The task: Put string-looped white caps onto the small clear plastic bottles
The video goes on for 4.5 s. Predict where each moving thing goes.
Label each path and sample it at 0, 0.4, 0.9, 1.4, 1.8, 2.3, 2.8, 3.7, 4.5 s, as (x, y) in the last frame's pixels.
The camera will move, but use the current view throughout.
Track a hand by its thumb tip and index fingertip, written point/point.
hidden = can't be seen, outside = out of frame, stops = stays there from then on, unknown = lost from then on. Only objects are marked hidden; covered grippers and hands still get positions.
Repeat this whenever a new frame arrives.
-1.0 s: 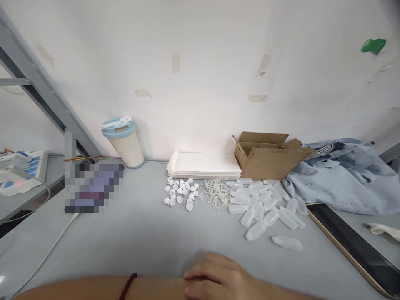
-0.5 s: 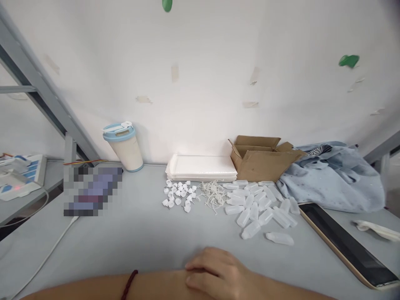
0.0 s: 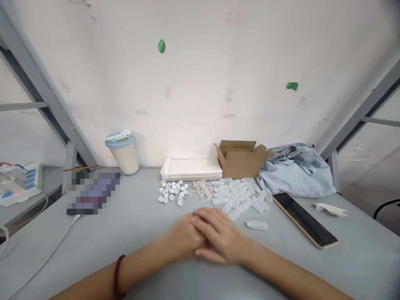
small clear plastic bottle: (258, 225) (258, 225) (252, 222) (219, 210) (195, 206) (195, 208) (198, 205) (198, 214) (196, 218)
short white string loop: hidden hidden hidden hidden (184, 188) (192, 199) (195, 201) hidden hidden
right hand: (198, 253)/(192, 223) (238, 196)/(235, 198) (261, 229)/(258, 224) (215, 217)/(219, 211) (191, 212)/(194, 208) (193, 212)/(193, 207) (197, 209)/(193, 200) (195, 212)/(192, 204) (194, 213)/(191, 209)

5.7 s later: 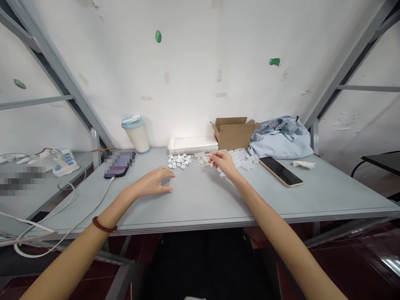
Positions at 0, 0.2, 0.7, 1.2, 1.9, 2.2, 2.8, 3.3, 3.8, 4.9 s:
small clear plastic bottle: hidden hidden (216, 162) (215, 161) (211, 162) (211, 157) (203, 161) (204, 162) (203, 163) (203, 166)
left hand: (174, 189)/(176, 179) (175, 189)/(176, 178) (181, 189)/(182, 176) (198, 162)/(203, 161) (193, 162)/(199, 156) (192, 160)/(196, 159) (197, 160)/(198, 158) (198, 160)/(202, 159) (199, 162)/(203, 163) (205, 169)/(206, 159)
right hand: (210, 155)/(209, 158) (211, 155)/(210, 157) (213, 153)/(213, 156) (219, 160)/(214, 160) (216, 165)/(207, 160) (209, 157)/(210, 153) (202, 163)/(205, 161) (202, 166)/(201, 158) (202, 167)/(200, 159) (202, 160)/(204, 162)

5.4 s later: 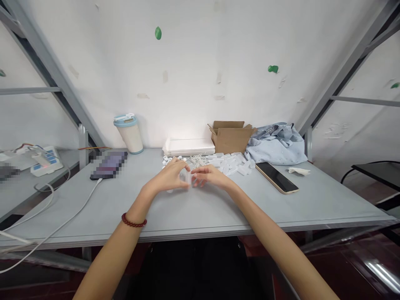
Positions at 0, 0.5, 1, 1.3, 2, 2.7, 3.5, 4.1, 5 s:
small clear plastic bottle: (189, 178) (180, 185) (177, 184) (177, 185) (176, 189) stops
left hand: (190, 185)/(190, 173) (181, 195)/(182, 181) (176, 193)/(181, 180) (174, 192)/(182, 181) (187, 171)/(189, 170) (196, 169)/(199, 172) (193, 166)/(197, 169) (192, 167)/(196, 169) (189, 158)/(196, 153)
right hand: (193, 176)/(189, 175) (191, 178)/(190, 181) (191, 178)/(191, 181) (192, 177)/(191, 180) (212, 164)/(206, 163) (218, 167)/(212, 164) (213, 167)/(210, 162) (209, 163)/(207, 158) (206, 163)/(205, 158)

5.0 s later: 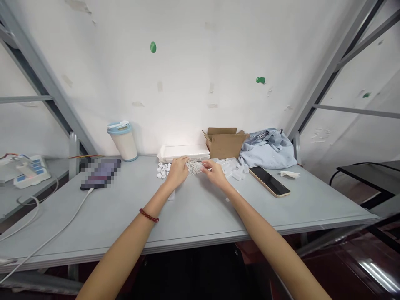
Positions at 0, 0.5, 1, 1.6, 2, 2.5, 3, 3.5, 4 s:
small clear plastic bottle: (205, 168) (197, 167) (200, 169) (199, 168) (196, 169) (196, 171) (200, 171) (186, 181) (178, 189)
left hand: (184, 164)/(191, 159) (191, 168)/(196, 162) (195, 170)/(201, 166) (193, 167)/(198, 165) (194, 164)/(192, 165) (192, 168)/(191, 166) (200, 175)/(202, 168) (186, 188)/(187, 177) (178, 196)/(178, 181)
right hand: (202, 169)/(200, 164) (198, 170)/(198, 164) (199, 170)/(197, 164) (198, 169)/(197, 164) (197, 172)/(195, 165) (197, 173)/(193, 166) (197, 171)/(198, 166) (190, 177)/(190, 174) (181, 193)/(181, 186)

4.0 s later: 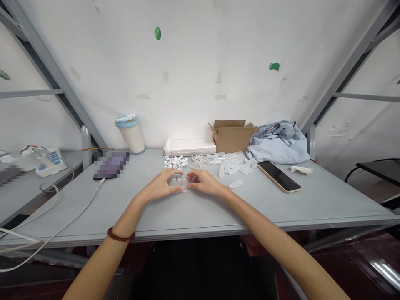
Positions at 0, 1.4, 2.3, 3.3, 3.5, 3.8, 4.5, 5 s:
small clear plastic bottle: hidden hidden (216, 170) (201, 168) (201, 169) (201, 170) (201, 169) (205, 170)
short white string loop: hidden hidden (193, 154) (196, 165) (197, 167) (199, 166) hidden hidden
left hand: (184, 188)/(184, 174) (185, 172)/(186, 170) (193, 154)/(192, 154) (202, 167)/(200, 166) (202, 167)/(201, 168) (202, 167)/(201, 169) (200, 168)/(200, 170) (207, 175)/(209, 166)
right hand: (188, 186)/(187, 179) (211, 170)/(208, 164) (216, 169)/(216, 166) (200, 172)/(199, 170) (200, 173)/(199, 169) (201, 173)/(198, 168) (200, 171)/(200, 175) (204, 167)/(199, 169)

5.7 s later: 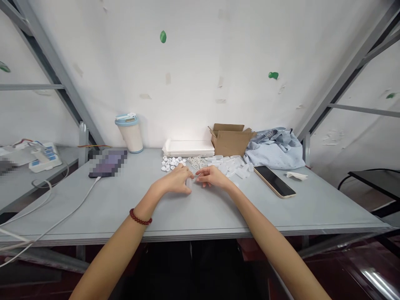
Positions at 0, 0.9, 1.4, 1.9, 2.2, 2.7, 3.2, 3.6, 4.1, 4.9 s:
small clear plastic bottle: (234, 186) (234, 186) (234, 186) (228, 188) (206, 169) (202, 166) (205, 165) (204, 165) (203, 163) (202, 167)
short white string loop: hidden hidden hidden hidden (188, 155) (196, 162) (200, 159) stops
left hand: (189, 191)/(193, 180) (195, 185)/(193, 176) (186, 160)/(189, 158) (194, 163)/(195, 167) (188, 154)/(189, 156) (197, 159)/(194, 157) (204, 159)/(201, 161) (203, 160)/(201, 159) (201, 161)/(202, 162) (202, 162)/(200, 166)
right hand: (196, 180)/(195, 176) (204, 178)/(205, 177) (212, 175)/(213, 178) (231, 194)/(228, 190) (204, 171)/(206, 169) (200, 168)/(201, 167) (200, 167)/(200, 170) (200, 166)/(200, 167) (200, 166)/(199, 160) (198, 168)/(197, 163)

